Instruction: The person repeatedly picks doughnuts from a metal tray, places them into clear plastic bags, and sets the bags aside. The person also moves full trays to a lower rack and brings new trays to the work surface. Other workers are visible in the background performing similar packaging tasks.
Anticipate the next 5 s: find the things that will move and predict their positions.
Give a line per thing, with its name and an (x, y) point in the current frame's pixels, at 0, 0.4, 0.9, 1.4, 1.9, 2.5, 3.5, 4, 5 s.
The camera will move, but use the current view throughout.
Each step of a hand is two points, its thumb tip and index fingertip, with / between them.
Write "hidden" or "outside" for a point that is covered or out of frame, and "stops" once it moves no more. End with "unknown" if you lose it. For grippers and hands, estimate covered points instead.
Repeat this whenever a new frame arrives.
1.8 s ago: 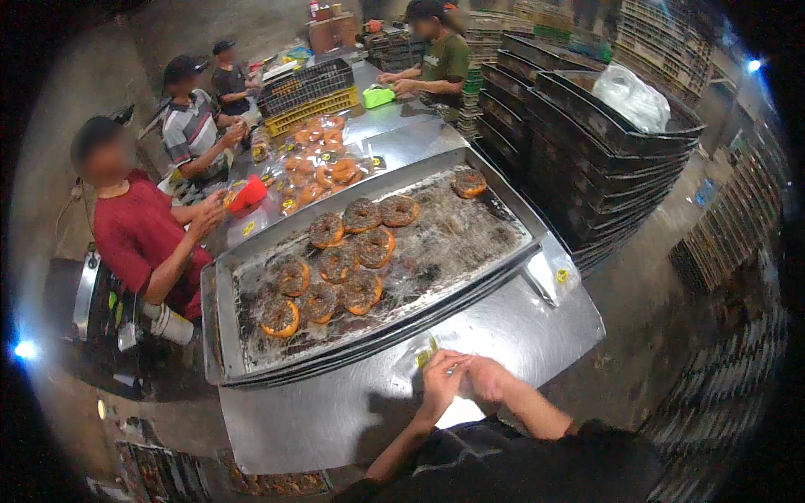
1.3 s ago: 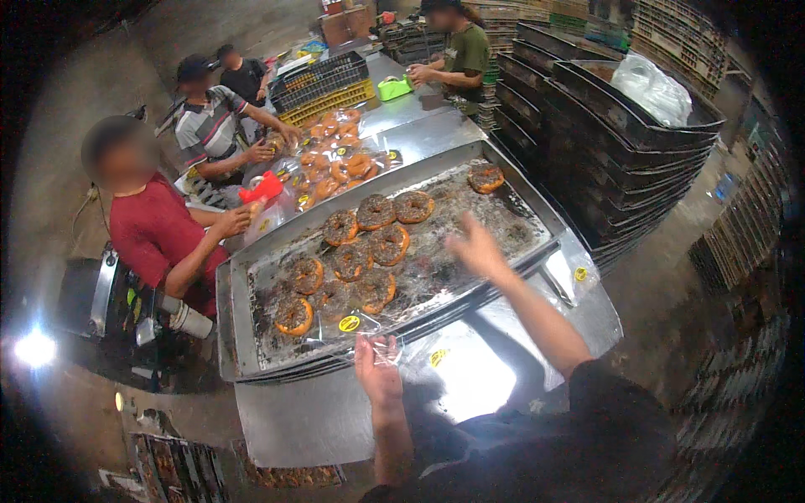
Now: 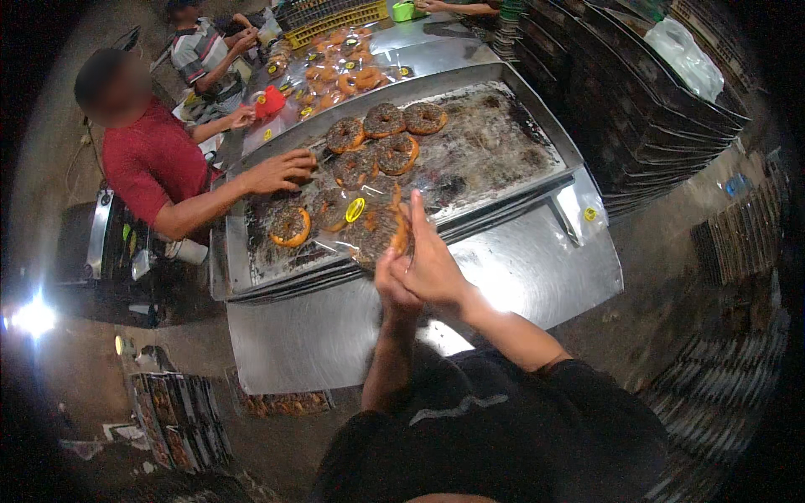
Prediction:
chocolate sprinkle doughnut: (381, 233) (365, 82) hidden hidden hidden hidden hidden hidden hidden
chocolate sprinkle doughnut: (379, 199) (379, 199) (379, 199) (379, 199) (375, 199) (383, 262) hidden hidden hidden
chocolate sprinkle doughnut: (424, 119) (424, 119) (424, 119) (424, 119) (424, 119) (424, 119) (424, 119) (424, 119) (394, 170)
clear bag with yellow sticker: (369, 223) (360, 79) hidden hidden hidden hidden hidden hidden hidden
clear bag with yellow sticker: hidden (443, 289) (448, 296) (403, 234) (289, 294) (351, 255) hidden hidden hidden
clear bag with yellow sticker: hidden hidden hidden hidden hidden hidden (456, 287) (433, 230) (274, 280)
left hand: (398, 256)/(405, 230) (473, 317)/(468, 304) (450, 312)/(449, 309) (444, 284)/(440, 271) (287, 302)/(287, 288) (347, 275)/(342, 249) (457, 315)/(458, 313) (467, 269)/(466, 255) (287, 280)/(275, 265)
right hand: (391, 265)/(422, 199) (348, 133)/(353, 104) (447, 323)/(454, 317) (453, 220)/(425, 216) (370, 218)/(385, 168) (395, 289)/(393, 228) (453, 322)/(458, 319) (480, 219)/(458, 212) (411, 204)/(402, 143)

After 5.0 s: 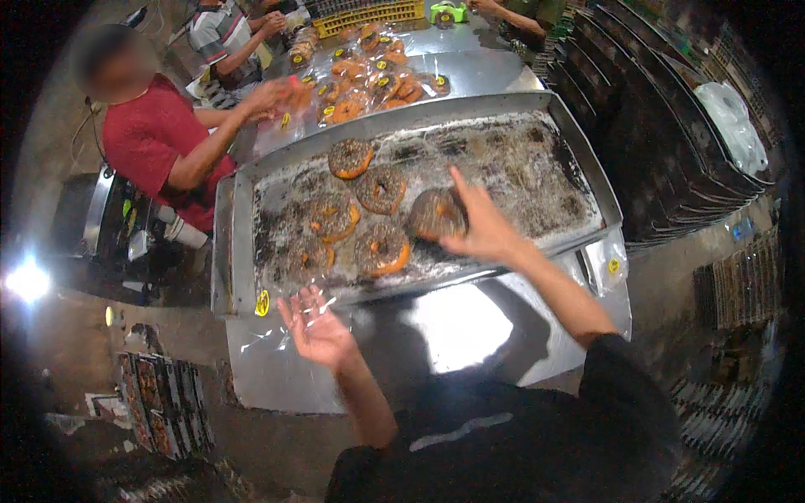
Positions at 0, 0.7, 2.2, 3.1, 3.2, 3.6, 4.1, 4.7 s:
chocolate sprinkle doughnut: (436, 215) (400, 345) hidden hidden hidden hidden hidden hidden
chocolate sprinkle doughnut: (382, 249) (382, 249) (382, 249) (382, 249) (382, 249) (354, 274) (334, 334) (399, 115)
clear bag with yellow sticker: (284, 312) (380, 312) hidden hidden hidden hidden hidden hidden
clear bag with yellow sticker: hidden hidden (488, 349) (350, 343) (303, 331) (240, 339) (316, 321) (399, 113)
left hand: (300, 315)/(286, 293) (385, 332)/(385, 290) (483, 354)/(485, 352) (343, 348)/(348, 322) (302, 344)/(303, 320) (243, 347)/(241, 329) (329, 353)/(337, 316) (490, 355)/(490, 338)
right hand: (445, 248)/(446, 179) (404, 354)/(445, 291) (486, 385)/(486, 370) (394, 346)/(385, 316) (378, 300)/(391, 253) (351, 296)/(372, 239) (347, 365)/(357, 322) (393, 232)/(402, 203)

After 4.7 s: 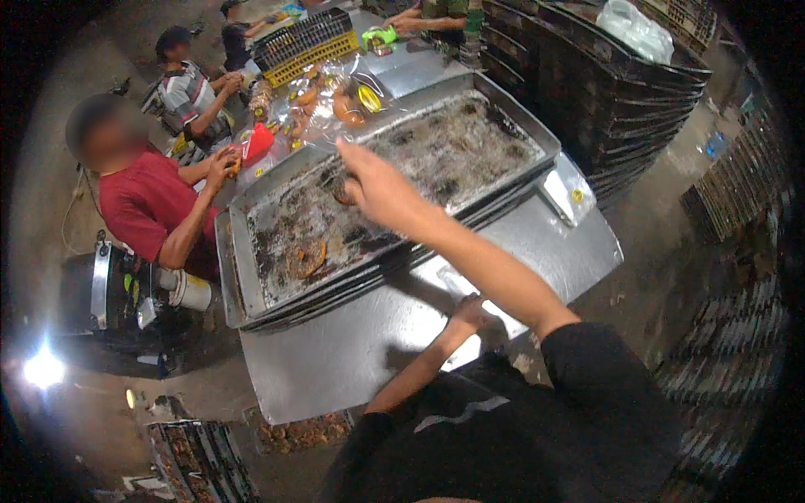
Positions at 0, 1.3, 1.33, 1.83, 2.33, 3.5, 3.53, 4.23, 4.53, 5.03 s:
chocolate sprinkle doughnut: (345, 190) (345, 190) (345, 190) (360, 185) (348, 284) hidden hidden hidden hidden hidden
clear bag with yellow sticker: hidden (430, 266) (420, 242) (310, 332) (304, 315) hidden hidden hidden hidden hidden
left hand: (493, 310)/(489, 295) (462, 299)/(453, 284) (452, 294)/(435, 275) (306, 336)/(297, 327) (319, 317)/(297, 312) (343, 497)/(341, 488) outside/(341, 500) (376, 468)/(381, 466) (361, 422)/(370, 421) (359, 417)/(364, 416)
right hand: (366, 186)/(368, 166) (460, 265)/(447, 255) (465, 249)/(442, 236) (371, 203)/(361, 155) (385, 302)/(348, 259) (286, 473)/(288, 470) (277, 486)/(278, 483) (340, 432)/(340, 424) (343, 416)/(344, 413) (334, 398)/(334, 392)

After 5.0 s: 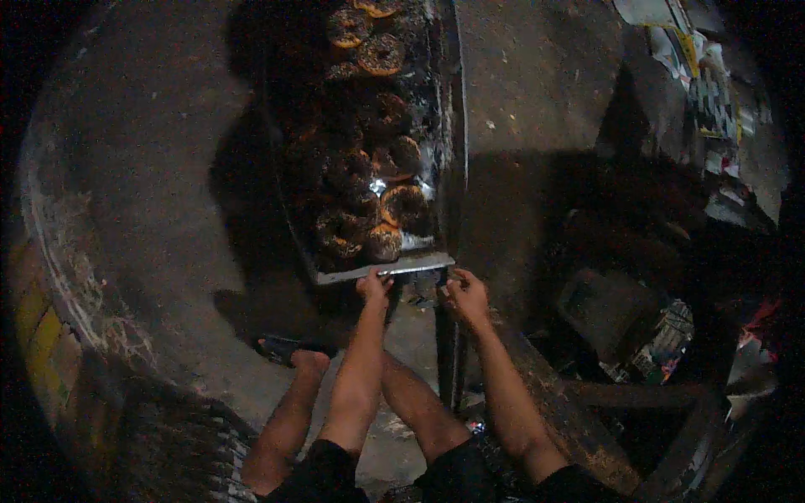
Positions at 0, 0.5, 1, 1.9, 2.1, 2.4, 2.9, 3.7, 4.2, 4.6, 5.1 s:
metal tray of chocolate doughnuts: (367, 132) (316, 213) (320, 272) (454, 185) (478, 305) (514, 380) (584, 366) (568, 354) stops
clear bag with yellow sticker: hidden hidden hidden hidden hidden hidden hidden hidden hidden (391, 407) (391, 448)
stack of clear plastic bags: outside outside outside outside outside outside outside (401, 392) (396, 438) (405, 430) (405, 430)
left hand: (373, 266)/(372, 270) (282, 387)/(280, 392) (270, 433)/(272, 436) (108, 222)/(115, 199) (108, 134)/(105, 118) unknown
right hand: (450, 280)/(456, 270) (412, 176)/(410, 183) (393, 255)/(395, 260) (458, 402)/(454, 399) (455, 450)/(448, 450) (448, 493)/(458, 484) (523, 419)/(479, 447) (370, 426)/(391, 433) (351, 424)/(368, 422) (328, 431)/(334, 419) (362, 452)/(370, 441)

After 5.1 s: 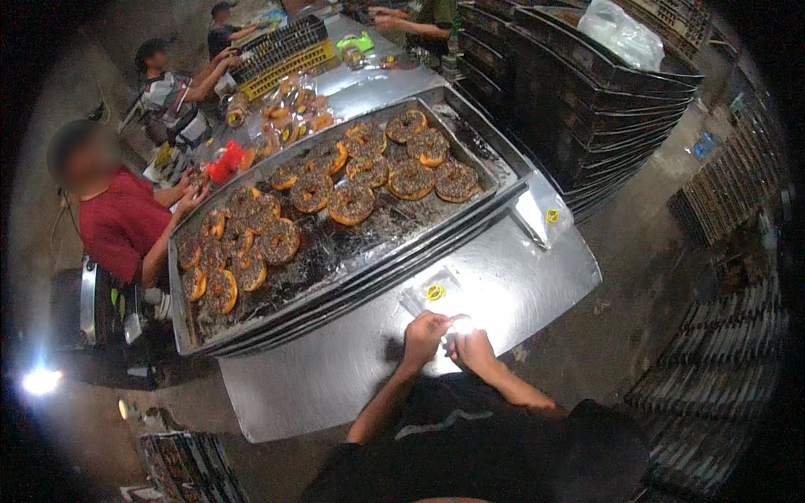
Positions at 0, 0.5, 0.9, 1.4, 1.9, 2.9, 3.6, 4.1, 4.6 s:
chocolate sprinkle doughnut: (457, 181) (457, 181) (460, 177) (426, 189) (353, 300) hidden hidden hidden hidden
chocolate sprinkle doughnut: (411, 179) (411, 179) (411, 179) (411, 179) (411, 179) (411, 179) (411, 179) (381, 205) (388, 275)
clear bag with yellow sticker: (440, 308) (346, 303) (307, 315) (279, 314) (335, 283) hidden hidden hidden hidden
clear bag with yellow sticker: hidden hidden hidden hidden hidden (444, 317) (352, 291) (257, 318) (302, 305)
left hand: (448, 324)/(447, 322) (340, 305)/(341, 285) (311, 320)/(308, 304) (278, 323)/(275, 305) (334, 300)/(326, 265) (441, 332)/(445, 330) (345, 303)/(347, 283) (257, 325)/(250, 315) (313, 311)/(323, 303)
right hand: (455, 330)/(452, 322) (381, 307)/(368, 297) (438, 195)/(472, 154) (432, 200)/(454, 152) (373, 318)/(390, 249) (442, 343)/(446, 338) (383, 299)/(362, 297) (386, 233)/(397, 174) (404, 308)/(403, 230)

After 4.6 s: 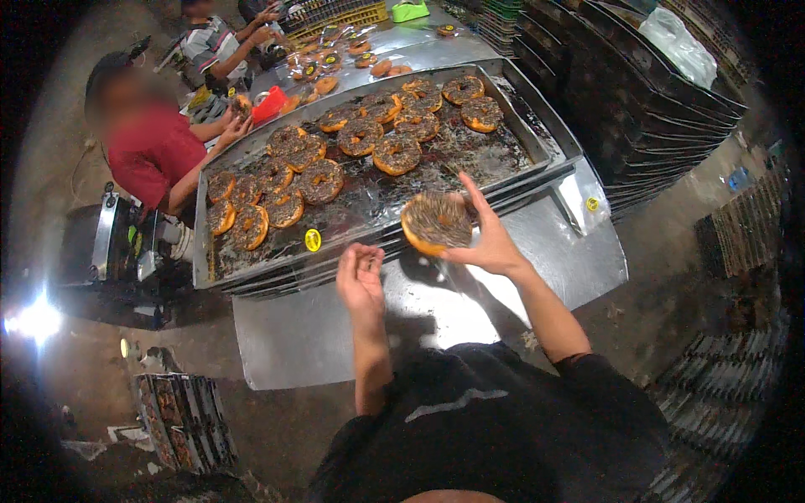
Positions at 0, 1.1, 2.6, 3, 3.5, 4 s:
chocolate sprinkle doughnut: (438, 224) (427, 270) hidden hidden hidden hidden
clear bag with yellow sticker: hidden hidden (463, 272) (477, 295) (430, 188) (327, 237)
left hand: (348, 254)/(360, 247) (316, 251)/(326, 244) (468, 288)/(468, 285) (481, 305)/(481, 303) (428, 239)/(418, 216) (327, 250)/(326, 237)
right hand: (447, 261)/(458, 182) (448, 299)/(478, 234) (448, 296)/(449, 285) (485, 308)/(494, 312) (477, 219)/(440, 209) (468, 122)/(505, 98)

